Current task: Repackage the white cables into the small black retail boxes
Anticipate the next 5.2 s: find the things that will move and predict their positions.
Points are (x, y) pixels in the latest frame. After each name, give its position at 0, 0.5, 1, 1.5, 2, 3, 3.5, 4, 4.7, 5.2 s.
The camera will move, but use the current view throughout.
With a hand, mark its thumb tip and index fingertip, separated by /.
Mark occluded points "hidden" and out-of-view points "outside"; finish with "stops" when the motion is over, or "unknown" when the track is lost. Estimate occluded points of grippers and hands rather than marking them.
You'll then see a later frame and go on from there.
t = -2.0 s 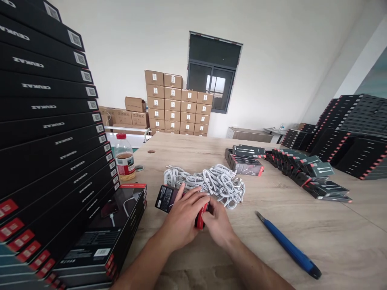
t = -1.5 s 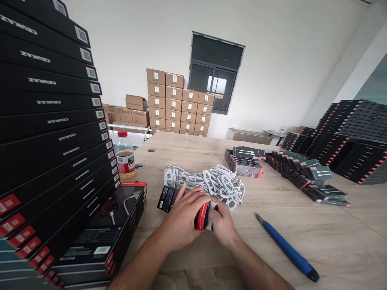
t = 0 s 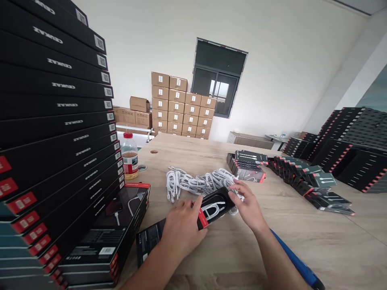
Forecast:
small black retail box with red edge: (171, 234) (169, 235) (171, 234) (175, 212) (178, 199) (205, 152) (197, 139) (169, 161) (183, 176) (184, 182)
black plastic insert tray: (216, 206) (216, 213) (218, 213) (225, 211) (231, 207) (217, 206) (211, 199) (230, 186) (240, 195) (241, 200)
coiled white cable: (213, 209) (218, 212) (234, 194) hidden hidden hidden hidden hidden hidden hidden
left hand: (202, 226)/(202, 197) (198, 235)/(200, 209) (201, 235)/(202, 208) (197, 219)/(211, 198) (195, 209)/(210, 190) (218, 184)/(228, 184) (211, 167)/(216, 170) (198, 176)/(204, 163) (206, 188)/(217, 180) (207, 195)/(222, 179)
right hand: (229, 192)/(229, 188) (226, 197)/(226, 201) (246, 184)/(243, 188) (236, 185)/(228, 186) (239, 191)/(239, 194) (223, 187)/(223, 197) (224, 184)/(224, 194) (249, 179)/(243, 188) (256, 183)/(252, 193) (251, 184)/(250, 194)

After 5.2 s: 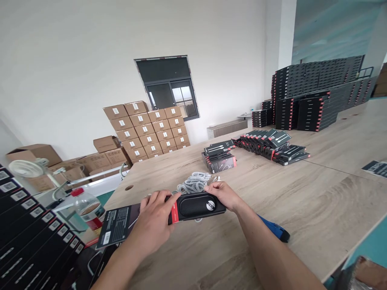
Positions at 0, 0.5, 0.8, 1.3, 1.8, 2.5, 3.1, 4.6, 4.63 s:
small black retail box with red edge: (137, 221) (156, 224) (162, 227) (153, 246) (149, 253) (158, 247) (150, 257) (147, 264) (148, 264)
black plastic insert tray: (201, 205) (204, 201) (200, 194) (189, 201) hidden hidden hidden hidden hidden
left hand: (169, 218)/(180, 195) (185, 223)/(189, 194) (187, 220)/(185, 192) (178, 231)/(168, 204) (179, 239)/(163, 208) (150, 231)/(150, 218) (150, 245)/(153, 234) (147, 250)/(153, 245) (147, 250)/(153, 244)
right hand: (204, 187)/(210, 194) (205, 183)/(200, 191) (195, 196)/(195, 201) (183, 213)/(181, 206) (183, 216)/(173, 224) (176, 230)/(177, 207) (175, 230)/(175, 220) (174, 236)/(169, 236) (175, 236)/(169, 235)

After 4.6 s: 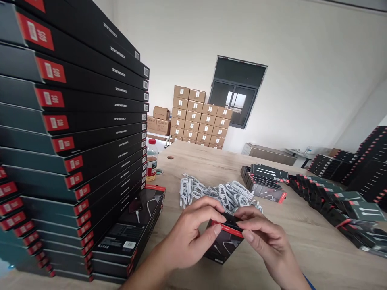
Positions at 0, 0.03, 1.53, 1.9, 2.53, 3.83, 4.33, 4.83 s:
small black retail box with red edge: (224, 240) (224, 240) (132, 222) (127, 226) (129, 215) stops
small black retail box with red edge: hidden hidden hidden hidden hidden (243, 216) (216, 226) (203, 208)
blue utility knife: (308, 283) (308, 283) (308, 283) (308, 283) (308, 283) hidden (290, 263) (257, 244)
right hand: (245, 231)/(239, 227) (245, 231)/(239, 226) (144, 215)/(159, 193) (143, 218)/(152, 198) (210, 188)/(204, 186) (249, 230)/(237, 226) (271, 254)/(264, 248) unknown

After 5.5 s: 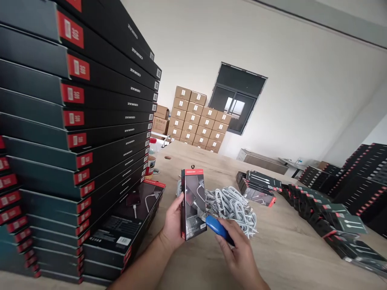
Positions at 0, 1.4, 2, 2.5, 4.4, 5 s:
small black retail box with red edge: (193, 204) hidden (209, 224) (223, 240) hidden (198, 204)
blue utility knife: (218, 228) (226, 220) (223, 220) (241, 212) (242, 222) (229, 239)
right hand: (221, 234)/(217, 220) (227, 225)/(226, 214) (222, 225)/(224, 216) (239, 217)/(240, 209) (237, 219)/(237, 219) (223, 230)/(223, 233)

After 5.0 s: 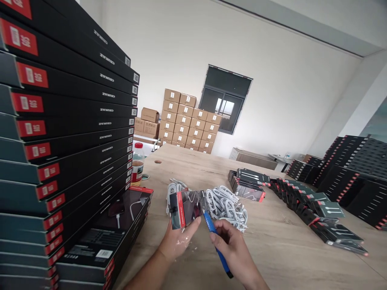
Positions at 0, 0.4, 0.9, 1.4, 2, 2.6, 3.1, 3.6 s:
small black retail box with red edge: (186, 208) (189, 214) (202, 221) (202, 212) (198, 214) (192, 215) (197, 221) (204, 229)
blue utility knife: (216, 240) (214, 245) (216, 237) (236, 228) (286, 251) (301, 267) stops
clear plastic wrap: (184, 234) (195, 201) (207, 206) (230, 208) (205, 248) (209, 251) (218, 247) (222, 262)
left hand: (199, 215)/(194, 199) (200, 218)/(188, 195) (208, 232)/(204, 202) (210, 224)/(202, 202) (191, 202)/(201, 199) (193, 206)/(201, 209) (196, 214)/(208, 212) (207, 220)/(209, 224)
right hand: (211, 232)/(212, 235) (207, 235)/(209, 237) (209, 220)/(211, 227) (230, 208)/(230, 215) (277, 243)/(281, 250) (212, 237)/(216, 249) (212, 226)/(215, 236) (214, 225)/(221, 242)

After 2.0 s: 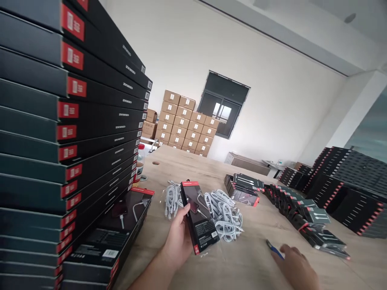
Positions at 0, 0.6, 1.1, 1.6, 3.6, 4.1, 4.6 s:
small black retail box with red edge: (198, 216) (192, 216) (197, 223) (204, 230) (194, 261) (193, 233) (193, 232)
blue utility knife: (278, 253) (292, 267) stops
clear plastic wrap: (206, 248) (208, 252) (217, 248) (221, 262) hidden hidden hidden
left hand: (192, 204)/(201, 201) (194, 208)/(201, 211) (197, 215)/(208, 214) (208, 222)/(208, 225) (221, 270)/(221, 234) (207, 248)/(220, 215) (216, 250)/(223, 223)
right hand: (270, 245)/(274, 252) (212, 238)/(215, 250) (212, 228)/(213, 238) (214, 226)/(219, 243) unknown

